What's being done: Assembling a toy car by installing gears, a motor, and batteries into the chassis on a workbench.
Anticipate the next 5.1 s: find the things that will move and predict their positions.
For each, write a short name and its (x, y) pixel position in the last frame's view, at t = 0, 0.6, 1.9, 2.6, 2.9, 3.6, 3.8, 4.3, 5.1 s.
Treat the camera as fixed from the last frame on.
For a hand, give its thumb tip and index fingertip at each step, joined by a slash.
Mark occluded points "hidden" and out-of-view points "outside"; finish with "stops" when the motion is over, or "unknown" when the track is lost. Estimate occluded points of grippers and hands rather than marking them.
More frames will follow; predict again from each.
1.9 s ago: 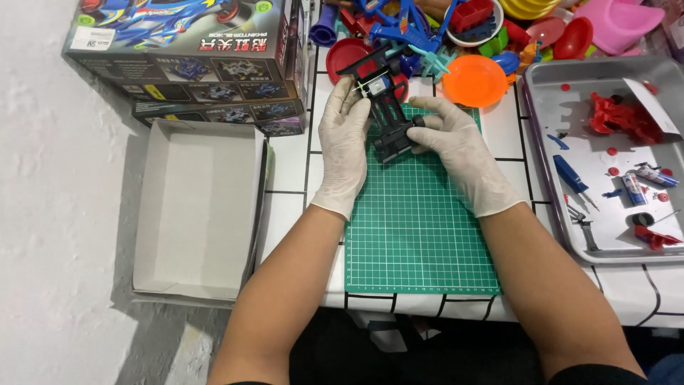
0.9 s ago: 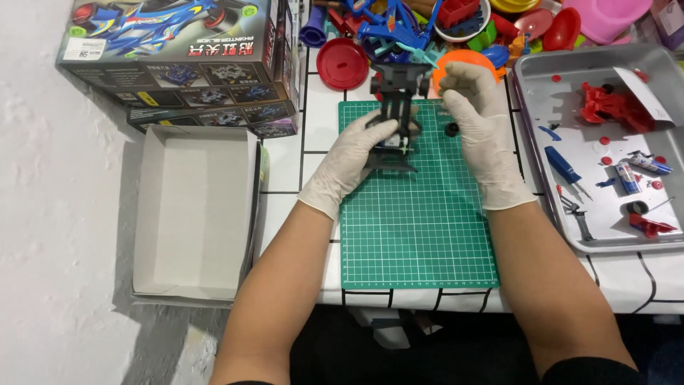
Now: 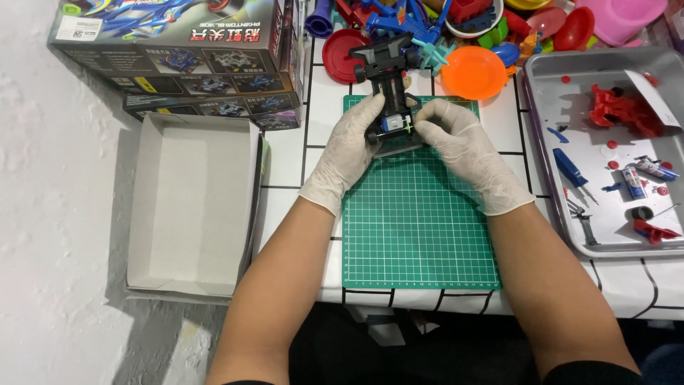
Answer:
black toy car chassis: (389, 96) (392, 94) (390, 97) (380, 97) (373, 98) (380, 99) stops
small black wheel: (459, 128) (459, 128) (459, 128) (459, 128) (460, 127) (461, 126) (457, 111) (422, 120) (409, 122)
left hand: (388, 95)/(401, 82) (392, 100)/(408, 84) (391, 98)/(402, 82) (386, 96)/(396, 83) (396, 106)/(386, 85) (380, 95)/(385, 81) (378, 98)/(391, 88) (358, 85)/(383, 80) (383, 92)/(389, 81)
right hand: (410, 124)/(412, 124) (415, 122)/(413, 131) (406, 130)/(406, 132) (464, 98)/(447, 89) (433, 116)/(415, 106) (457, 136)/(456, 118) (451, 121)/(447, 98) (416, 133)/(419, 100) (408, 131)/(405, 105)

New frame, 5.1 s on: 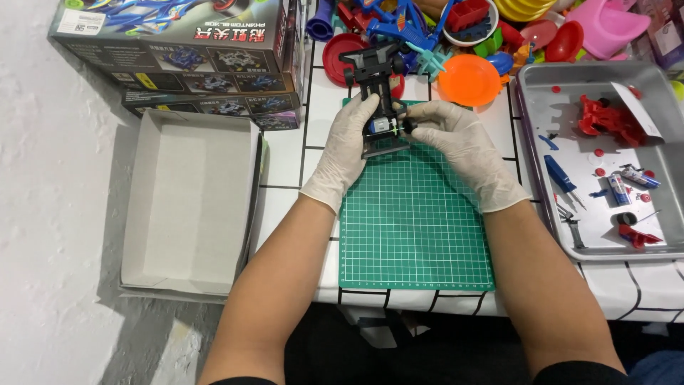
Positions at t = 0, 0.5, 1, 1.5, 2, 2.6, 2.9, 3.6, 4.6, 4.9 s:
left hand: (383, 95)/(388, 85) (382, 94)/(388, 82) (392, 100)/(398, 88) (383, 100)/(391, 92) (386, 101)/(395, 97) (395, 102)/(397, 92) (395, 107)/(393, 95) stops
right hand: (406, 134)/(403, 109) (404, 137)/(404, 112) (403, 137)/(405, 116) (402, 137)/(402, 118) (400, 139)/(401, 121) (409, 131)/(414, 104) (417, 123)/(413, 120) (440, 143)/(411, 126) (428, 127)/(412, 124) (439, 146)/(412, 129)

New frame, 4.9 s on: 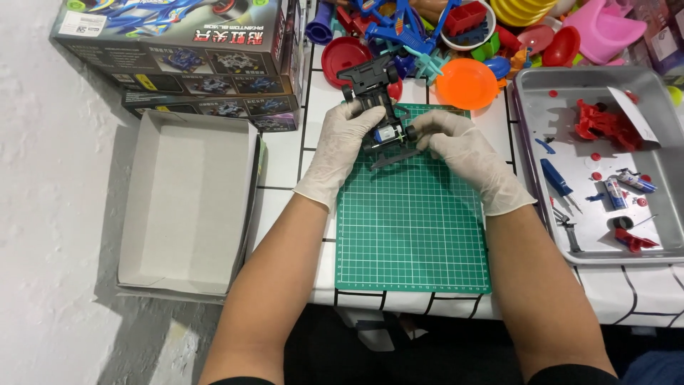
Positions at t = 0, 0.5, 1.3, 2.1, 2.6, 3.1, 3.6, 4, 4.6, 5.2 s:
black toy car chassis: (381, 111) (382, 112) (382, 112) (397, 116) (398, 121) (395, 118) (393, 114) stops
small black wheel: (410, 133) (412, 134) (412, 133) (427, 136) (424, 150) (411, 152) (410, 145) hidden hidden hidden
blue and white AA battery: (615, 194) (615, 194) (615, 194) (615, 194) (622, 175) (430, 104) (419, 105) (394, 116) (391, 110) (391, 110)
left hand: (395, 110)/(391, 100) (395, 111)/(391, 101) (395, 111)/(391, 101) (381, 107)/(395, 104) (384, 107)/(410, 106) (390, 104)/(398, 106) (392, 99)/(402, 101) (383, 96)/(396, 96) (391, 97)/(402, 95) (380, 101)/(394, 103)
right hand: (435, 149)/(408, 132) (441, 146)/(417, 146) (436, 143)/(410, 131) (617, 150)/(609, 161) (625, 180)/(622, 188) (431, 101)/(437, 80) (421, 119)/(430, 99) (397, 132)/(401, 113) (394, 128)/(393, 110) (393, 127)/(390, 108)

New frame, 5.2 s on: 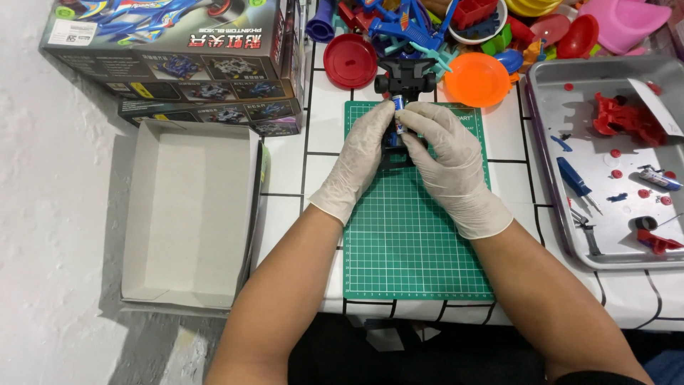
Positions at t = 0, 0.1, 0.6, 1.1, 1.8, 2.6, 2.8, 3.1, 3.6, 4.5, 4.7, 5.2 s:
black toy car chassis: (400, 113) (400, 114) (402, 115) (406, 116) (408, 116) (410, 117) (407, 116) (411, 113) (416, 120) (423, 128) (425, 130) (423, 134)
small black wheel: hidden hidden hidden hidden hidden hidden hidden (434, 145) (436, 152) (440, 163) (442, 164) (444, 158)
blue and white AA battery: (400, 113) (400, 112) (403, 111) (402, 112) (404, 111) (406, 111) (403, 110) (403, 108) (410, 115) (417, 124) stops
left hand: (388, 103)/(402, 104) (393, 101)/(409, 102) (402, 104)/(411, 100) (394, 108)/(410, 104) (398, 111)/(415, 110) (411, 109)/(424, 110) (418, 110)/(427, 102) (421, 110)/(425, 92) (419, 119)/(427, 102) (437, 139)/(438, 118) (440, 140)/(441, 120) (426, 135)/(425, 124)
right hand: (402, 131)/(399, 112) (405, 129)/(398, 117) (407, 130)/(404, 116) (405, 126)/(430, 91) (404, 127)/(424, 105) (400, 125)/(423, 106) (401, 127)/(423, 104) (426, 105)/(434, 92) (405, 121)/(417, 95) (414, 122)/(419, 106) stops

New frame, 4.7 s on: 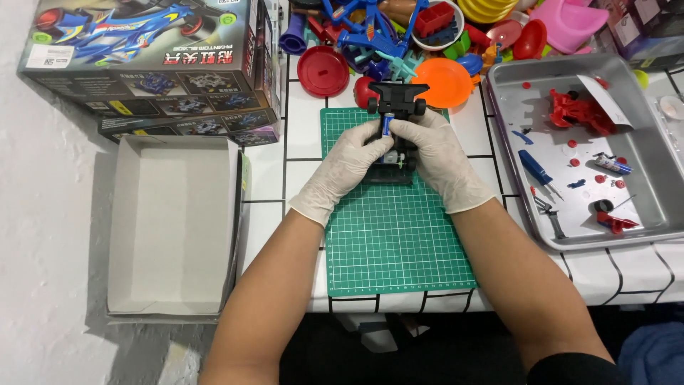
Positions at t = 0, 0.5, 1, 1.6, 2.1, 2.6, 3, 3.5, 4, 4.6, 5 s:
blue and white AA battery: (612, 165) (612, 165) (612, 165) (610, 160) (490, 114) (398, 120) (394, 128) (395, 127) (396, 131) stops
left hand: (406, 140)/(407, 122) (394, 137)/(393, 127) (383, 126)/(384, 107) (386, 128)/(390, 109) (382, 125)/(386, 108) (395, 132)/(388, 112) (394, 132)/(388, 115) (397, 134)/(390, 120) (401, 139)/(393, 116) (403, 134)/(400, 120) (402, 138)/(400, 127)
right hand: (381, 122)/(387, 109) (380, 126)/(390, 111) (490, 81)/(482, 109) (609, 165)/(610, 156) (489, 113)/(504, 85) (389, 124)/(403, 100) (397, 127)/(399, 107) (394, 125)/(407, 106) (385, 127)/(396, 121) (382, 128)/(393, 124) (381, 132)/(395, 128)

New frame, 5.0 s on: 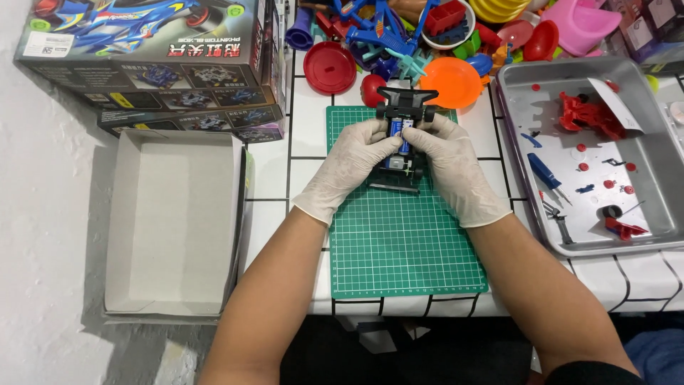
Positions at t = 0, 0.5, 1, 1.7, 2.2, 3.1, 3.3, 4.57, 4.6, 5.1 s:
black toy car chassis: (401, 139) (399, 141) (402, 149) (402, 148) (402, 145) (394, 127) (398, 128) (392, 125) stops
blue and white AA battery: (395, 132) (393, 135) (399, 144) (398, 142) (398, 140) (390, 124) (394, 126) (392, 125) (392, 125) (418, 115)
blue and white AA battery: (406, 135) (404, 138) (410, 146) (410, 145) (410, 143) (401, 124) (405, 125) (433, 127) (433, 127) hidden
left hand: (413, 137)/(410, 126) (416, 147)/(411, 130) (419, 157)/(415, 140) (418, 155)/(414, 138) (418, 151)/(412, 135) (406, 126)/(404, 111) (402, 128)/(403, 111) (394, 125)/(391, 101) stops
right hand: (391, 131)/(405, 127) (386, 139)/(400, 127) (409, 124)/(412, 109) (423, 120)/(423, 115) (424, 116)/(420, 107) (400, 137)/(405, 105) (400, 137)/(406, 107) (424, 133)/(407, 110) (418, 136)/(401, 113) (419, 125)/(420, 124)

